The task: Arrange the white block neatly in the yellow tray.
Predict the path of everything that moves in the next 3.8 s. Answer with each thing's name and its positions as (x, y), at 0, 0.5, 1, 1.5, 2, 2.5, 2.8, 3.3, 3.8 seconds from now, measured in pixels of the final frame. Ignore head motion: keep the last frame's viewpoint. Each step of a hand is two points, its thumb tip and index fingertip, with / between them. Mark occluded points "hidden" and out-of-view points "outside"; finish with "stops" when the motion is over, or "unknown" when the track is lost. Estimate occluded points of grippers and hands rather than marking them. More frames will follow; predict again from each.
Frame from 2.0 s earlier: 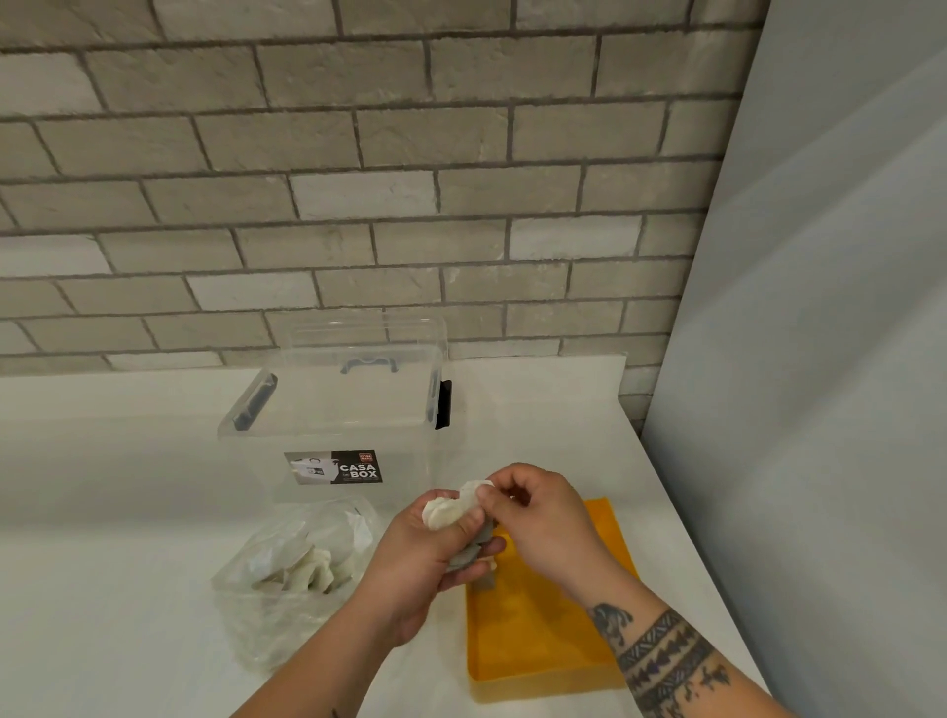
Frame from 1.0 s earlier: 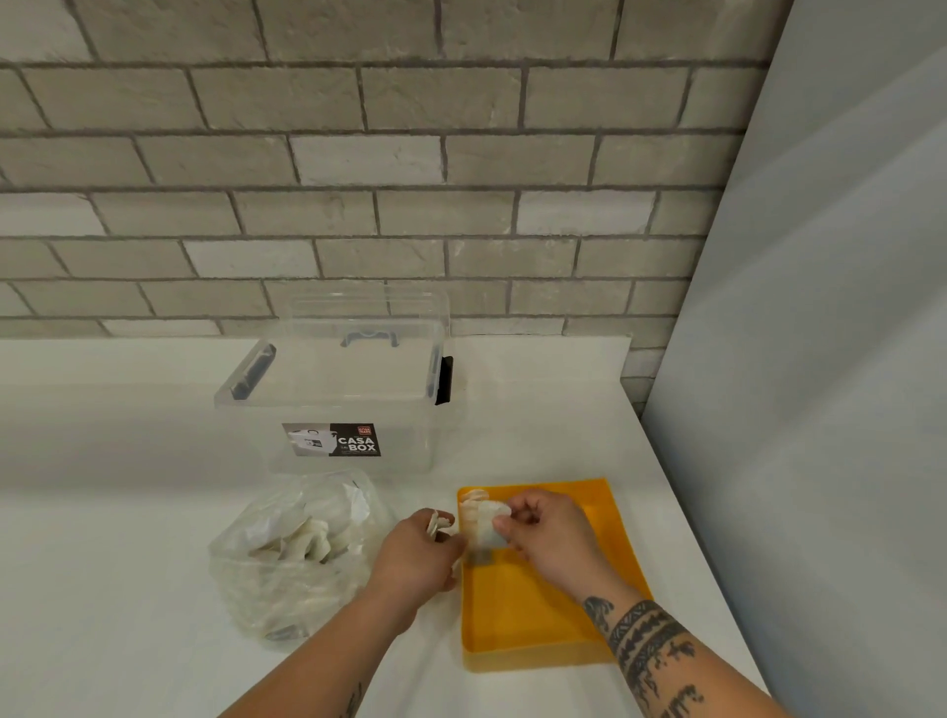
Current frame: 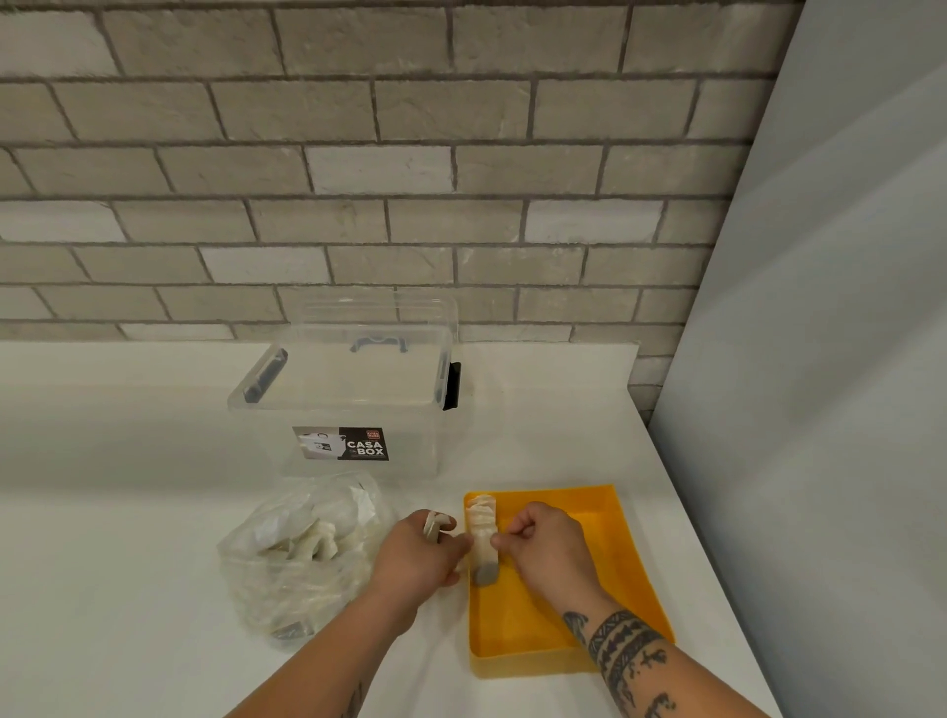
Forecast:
bunch of white sachets: (435, 526) (449, 494) (435, 488) (435, 538) (443, 552) (442, 554) (433, 533) (465, 487) (454, 487)
white sachet: hidden (482, 519) (481, 494) (503, 535) (485, 574) stops
left hand: (465, 536)/(455, 527) (485, 506)/(466, 483) (473, 512)/(456, 483) (464, 538)/(459, 547) (469, 569)/(462, 564) (472, 566)/(464, 564) (469, 551)/(448, 534) (496, 507)/(479, 470) (494, 507)/(476, 474)
right hand: (492, 535)/(508, 533) (473, 483)/(471, 478) (480, 487)/(480, 479) (508, 534)/(516, 535) (483, 579)/(496, 564) (472, 592)/(501, 565) (488, 572)/(508, 552) (497, 476)/(495, 468) (504, 487)/(504, 492)

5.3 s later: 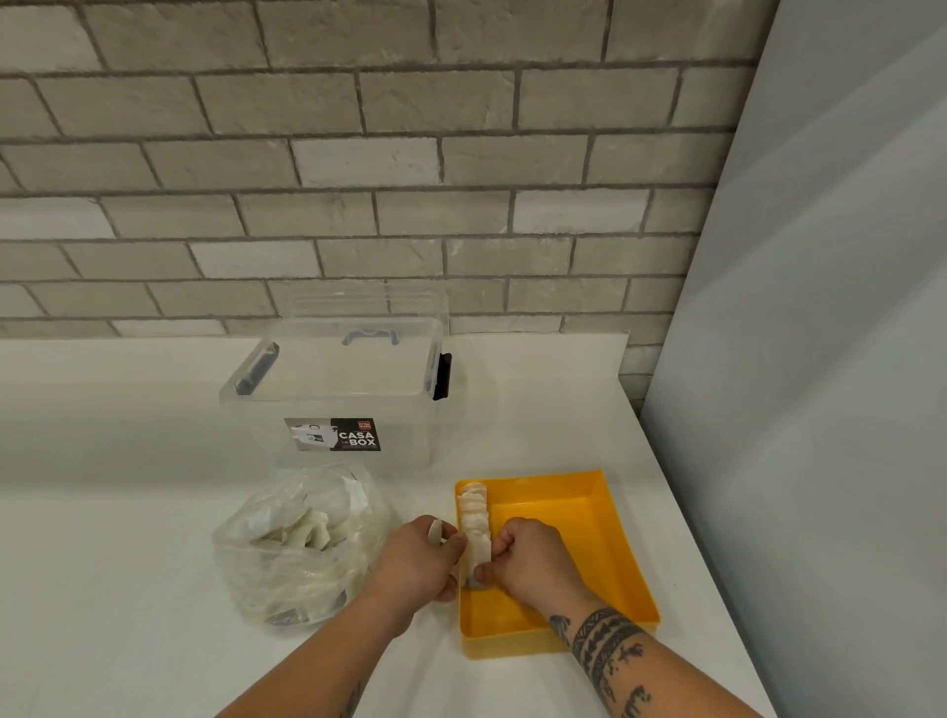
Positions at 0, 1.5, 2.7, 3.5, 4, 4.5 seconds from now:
white sachet: hidden (494, 481) (478, 575) (458, 551) hidden hidden
bunch of white sachets: hidden hidden hidden hidden (305, 508) (274, 461)
left hand: (457, 532)/(456, 541) (487, 494)/(481, 476) (452, 525)/(453, 516) (271, 475)/(288, 458) (258, 460)/(266, 445) (247, 380)/(336, 437)
right hand: (468, 575)/(492, 557) (495, 487)/(503, 497) (463, 603)/(494, 582) (295, 510)/(317, 516) (301, 500)/(310, 498) (268, 443)/(271, 436)

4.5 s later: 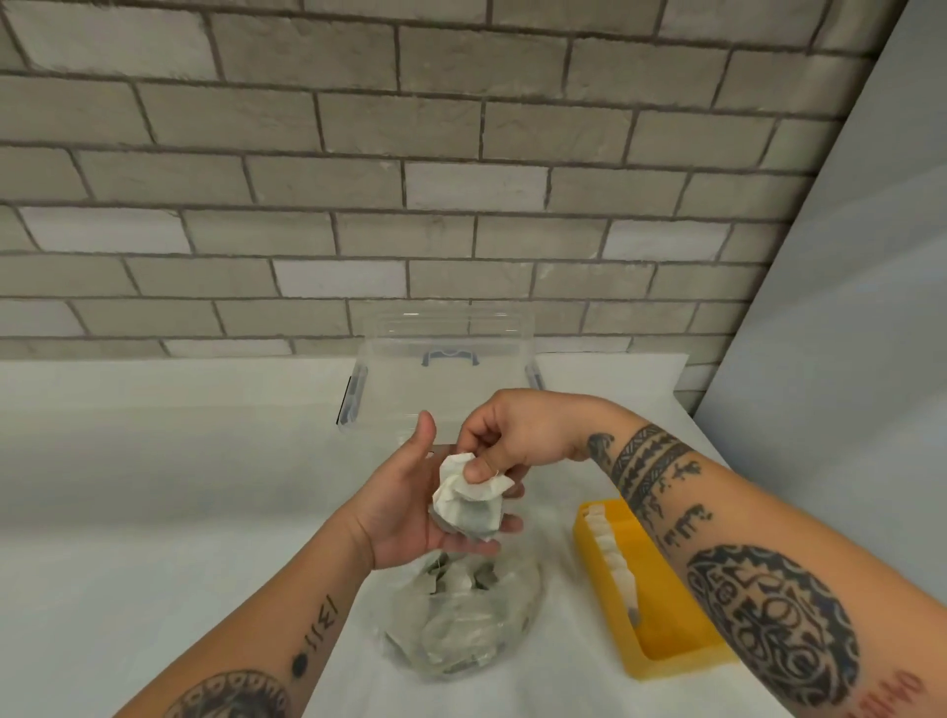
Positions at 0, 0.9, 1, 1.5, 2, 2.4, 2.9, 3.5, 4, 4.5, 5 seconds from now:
bunch of white sachets: (469, 496) (472, 505) (489, 506) (581, 500) (616, 487) (609, 507) (579, 559) (583, 562) (620, 541) (629, 527) (585, 556)
white sachet: hidden hidden hidden (630, 518) (673, 478) (675, 504) (642, 611) (634, 609) (665, 616) (665, 616) hidden
white sachet: hidden hidden hidden hidden hidden hidden hidden hidden hidden (664, 523) (641, 611)
left hand: (439, 414)/(513, 468) (504, 504)/(507, 500) (520, 509)/(521, 502) (620, 502)/(614, 491) (657, 475)/(648, 473) (638, 493)/(638, 496) (607, 565)/(599, 568) (610, 568)/(603, 572) (617, 513)/(638, 515) (669, 515)/(661, 517) (617, 555)/(611, 569)
right hand: (464, 478)/(461, 471) (506, 512)/(514, 517) (527, 510)/(530, 513) (613, 477)/(603, 468) (665, 474)/(671, 486) (662, 503)/(674, 512) (630, 612)/(647, 606) (622, 639)/(624, 604) (660, 532)/(659, 527) (662, 514)/(668, 516) (659, 618)/(668, 608)

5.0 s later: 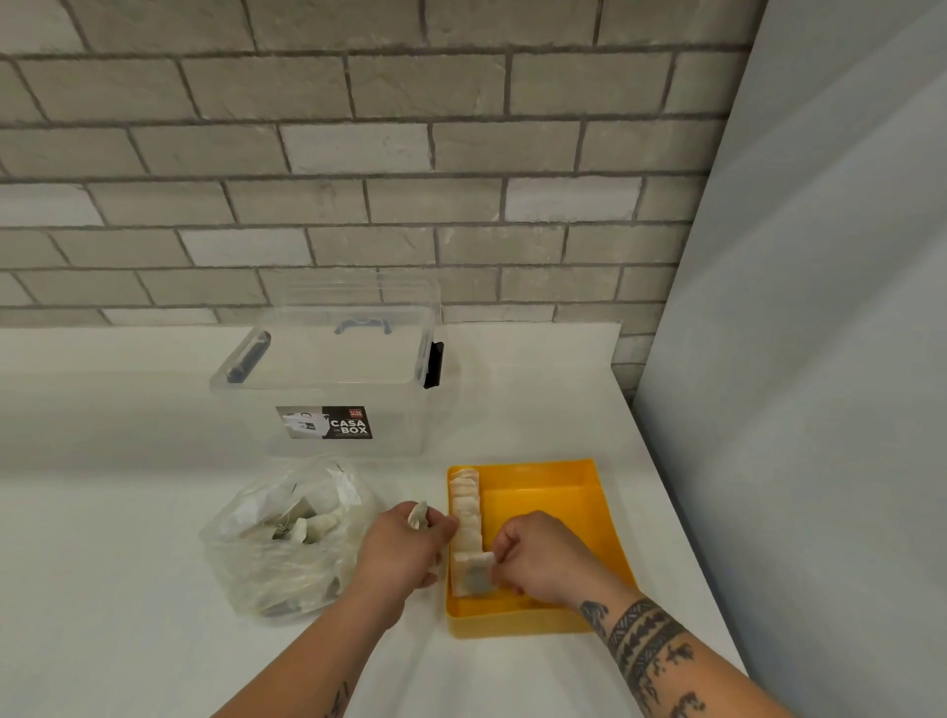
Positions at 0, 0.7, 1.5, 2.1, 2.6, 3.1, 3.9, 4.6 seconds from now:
bunch of white sachets: (419, 515) (410, 510) (422, 485) (417, 496) (415, 526) (416, 528) (423, 477) (404, 496)
white sachet: hidden hidden (457, 514) (469, 507) (467, 580) stops
white sachet: hidden hidden hidden hidden hidden hidden (457, 498) (479, 520)
left hand: (453, 516)/(444, 529) (441, 505)/(443, 515) (450, 474)/(462, 483) (457, 505)/(440, 503) (446, 546)/(428, 543) (443, 557)/(428, 548) (462, 473)/(456, 472) (423, 495)/(435, 496)
right hand: (487, 580)/(495, 571) (468, 578)/(487, 568) (463, 511)/(473, 504) (475, 515)/(485, 520) (479, 602)/(486, 587) (467, 598)/(486, 586) (458, 496)/(470, 494) (485, 517)/(493, 513)

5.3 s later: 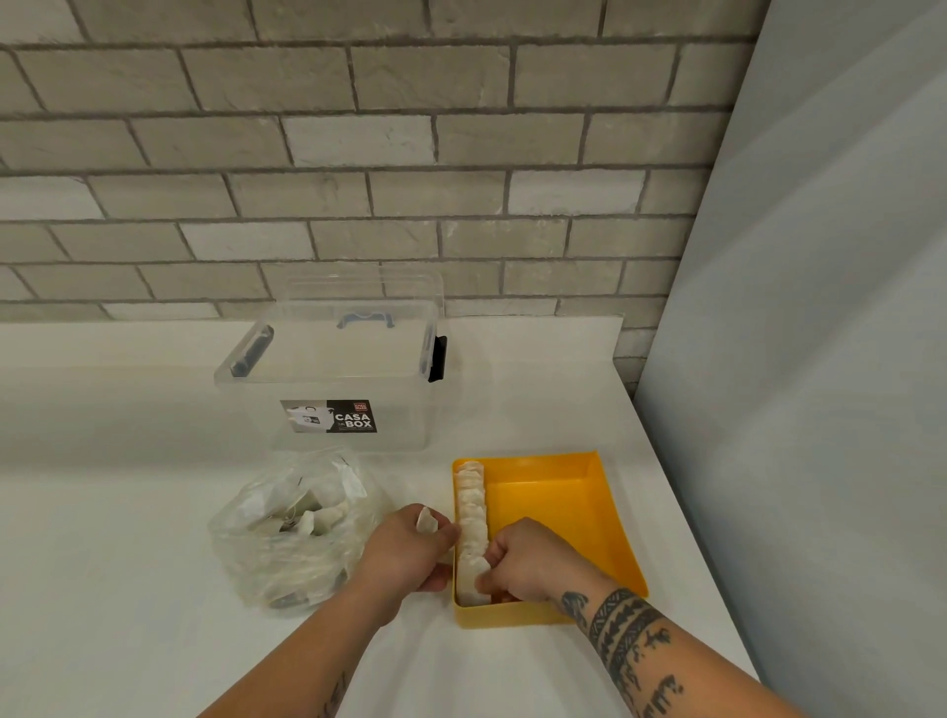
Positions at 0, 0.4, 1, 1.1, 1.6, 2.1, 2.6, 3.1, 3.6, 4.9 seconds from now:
bunch of white sachets: (426, 521) (426, 520) (426, 520) (425, 520) (420, 524) (421, 505) (447, 501) (423, 464) (432, 483) (436, 450)
white sachet: (473, 579) (473, 585) (474, 583) (471, 586) (458, 591) stops
white sachet: hidden hidden hidden hidden hidden hidden (486, 516) (500, 479) (492, 483) (491, 478)
left hand: (452, 526)/(448, 532) (453, 526)/(448, 532) (450, 532)/(444, 533) (447, 531)/(444, 532) (439, 531)/(434, 538) (424, 495)/(440, 477) (488, 513)/(479, 495) (450, 457)/(440, 452) (451, 479)/(447, 472) (469, 447)/(466, 444)
right hand: (472, 589)/(483, 578) (479, 582)/(502, 570) (483, 584)/(498, 579) (480, 585)/(496, 589) (473, 575)/(483, 601) (491, 569)/(484, 551) (492, 518)/(492, 516) (508, 480)/(510, 481) (495, 481)/(501, 479) (485, 438)/(485, 434)

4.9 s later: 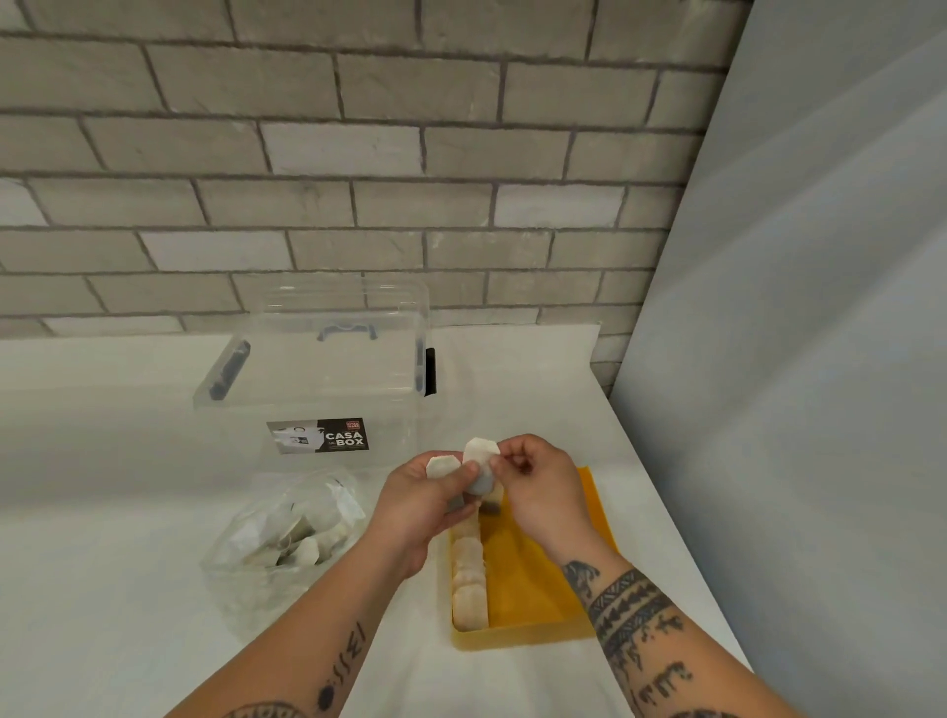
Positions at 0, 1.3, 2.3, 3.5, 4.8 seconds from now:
bunch of white sachets: (442, 469) (434, 496) hidden hidden hidden
white sachet: (481, 463) (490, 501) (488, 510) hidden hidden
white sachet: hidden hidden (465, 458) (493, 503) (470, 511)
clear plastic bag of sachets: (287, 554) (287, 554) (287, 554) (287, 554) (326, 570)
left hand: (476, 465)/(471, 461) (451, 494)/(447, 492) (466, 441)/(485, 440) (455, 511)/(444, 484) (286, 539)/(293, 532)
right hand: (492, 455)/(492, 451) (489, 502)/(500, 500) (475, 468)/(474, 458) (495, 516)/(501, 509) (332, 499)/(327, 493)

